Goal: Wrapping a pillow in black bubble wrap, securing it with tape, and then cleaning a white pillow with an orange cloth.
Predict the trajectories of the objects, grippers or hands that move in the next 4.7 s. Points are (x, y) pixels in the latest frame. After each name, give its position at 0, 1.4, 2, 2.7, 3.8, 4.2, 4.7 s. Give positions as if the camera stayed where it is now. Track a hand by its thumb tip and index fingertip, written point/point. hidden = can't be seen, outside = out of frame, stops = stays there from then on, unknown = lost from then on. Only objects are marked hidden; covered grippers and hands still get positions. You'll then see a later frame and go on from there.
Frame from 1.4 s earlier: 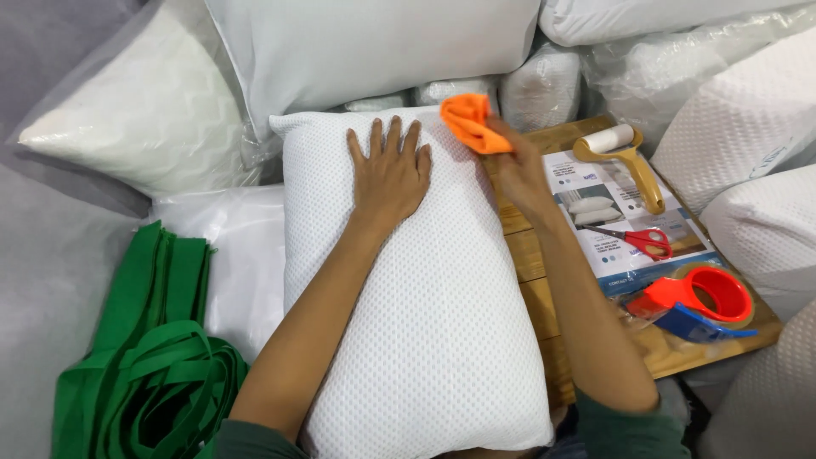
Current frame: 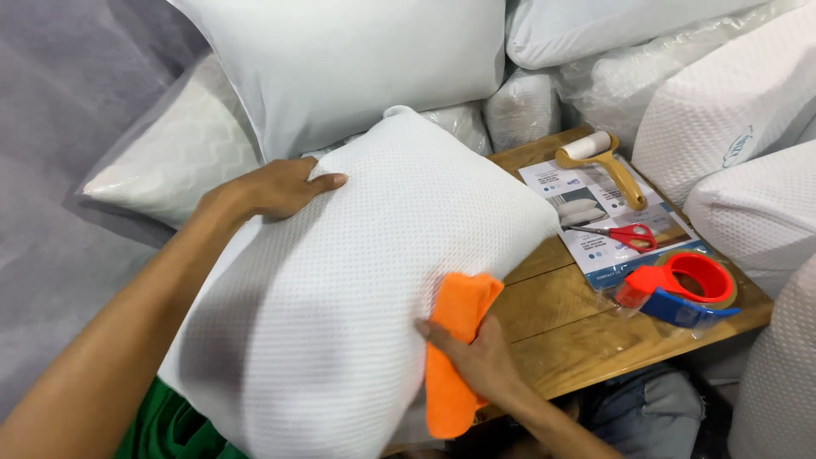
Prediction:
white textured pillow: (357, 274) (339, 275) (339, 275) (359, 279) (387, 303) (383, 294) (383, 294)
orange cloth: (456, 351) (558, 318) (487, 203) (552, 208) (559, 364) (429, 146) (491, 341)
left hand: (343, 174)/(320, 185) (430, 186)/(426, 170) (426, 185)/(422, 165) (254, 200)/(233, 221) (417, 144)/(403, 133) (421, 167)/(411, 149) (402, 175)/(401, 157)
right hand: (419, 326)/(435, 333) (581, 319)/(571, 323) (514, 224)/(500, 221) (560, 201)/(547, 192) (576, 308)/(588, 333) (458, 168)/(436, 158) (503, 348)/(478, 333)

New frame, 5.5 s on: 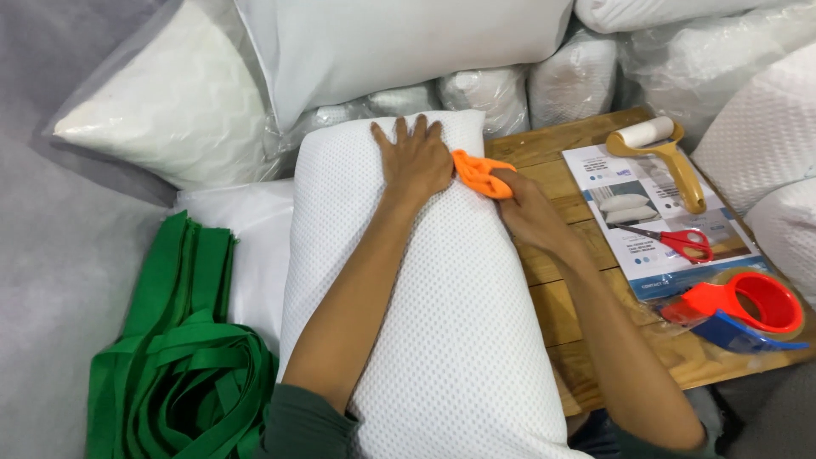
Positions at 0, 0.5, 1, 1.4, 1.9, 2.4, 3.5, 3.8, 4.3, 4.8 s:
white textured pillow: (414, 293) (406, 313) (404, 331) (396, 289) (382, 298) (373, 285) (375, 304) (385, 169) (394, 255) (394, 255)
orange cloth: (482, 175) outside (530, 304) (444, 440) (670, 164) (570, 330) (575, 267) (647, 210) (666, 184) (306, 145)
left hand: (444, 146)/(436, 124) (426, 122)/(424, 109) (331, 210)/(316, 238) (418, 157)/(370, 157) (517, 201)/(508, 170) (501, 206)/(490, 190) (191, 239)/(194, 259) (149, 257)/(144, 221) (197, 283)/(212, 285) (300, 285)/(240, 234)
right hand: (497, 195)/(477, 174) (638, 424)/(615, 394) (531, 288)/(549, 299) (463, 422)/(437, 397) (672, 196)/(668, 156) (596, 353)/(553, 331) (539, 246)/(530, 241) (597, 214)/(628, 176) (681, 181)/(687, 176) (339, 163)/(321, 130)

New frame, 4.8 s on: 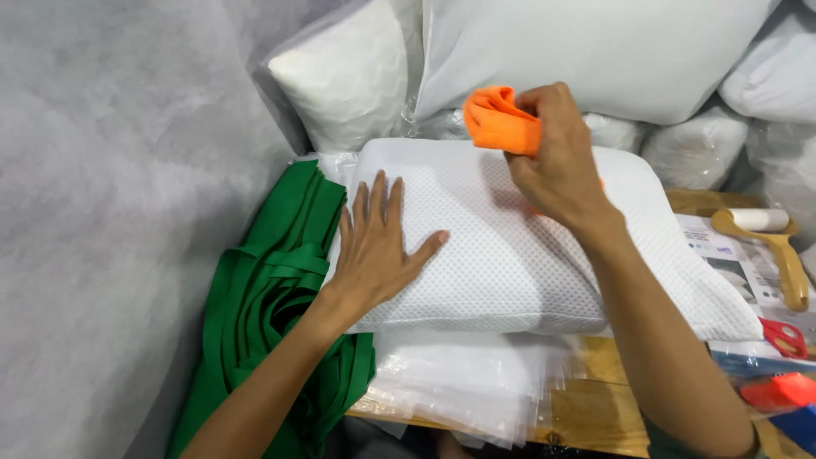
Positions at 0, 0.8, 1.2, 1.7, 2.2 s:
orange cloth: (501, 122) (413, 108) (481, 112) (455, 130) (452, 164)
left hand: (443, 237)/(398, 184) (437, 267)/(395, 210) (438, 268)/(397, 213) (441, 264)/(400, 210) (425, 199)/(420, 179)
right hand: (520, 145)/(521, 114) (447, 121)/(419, 96) (515, 117)/(493, 102) (464, 130)/(459, 111) (454, 154)/(454, 140)

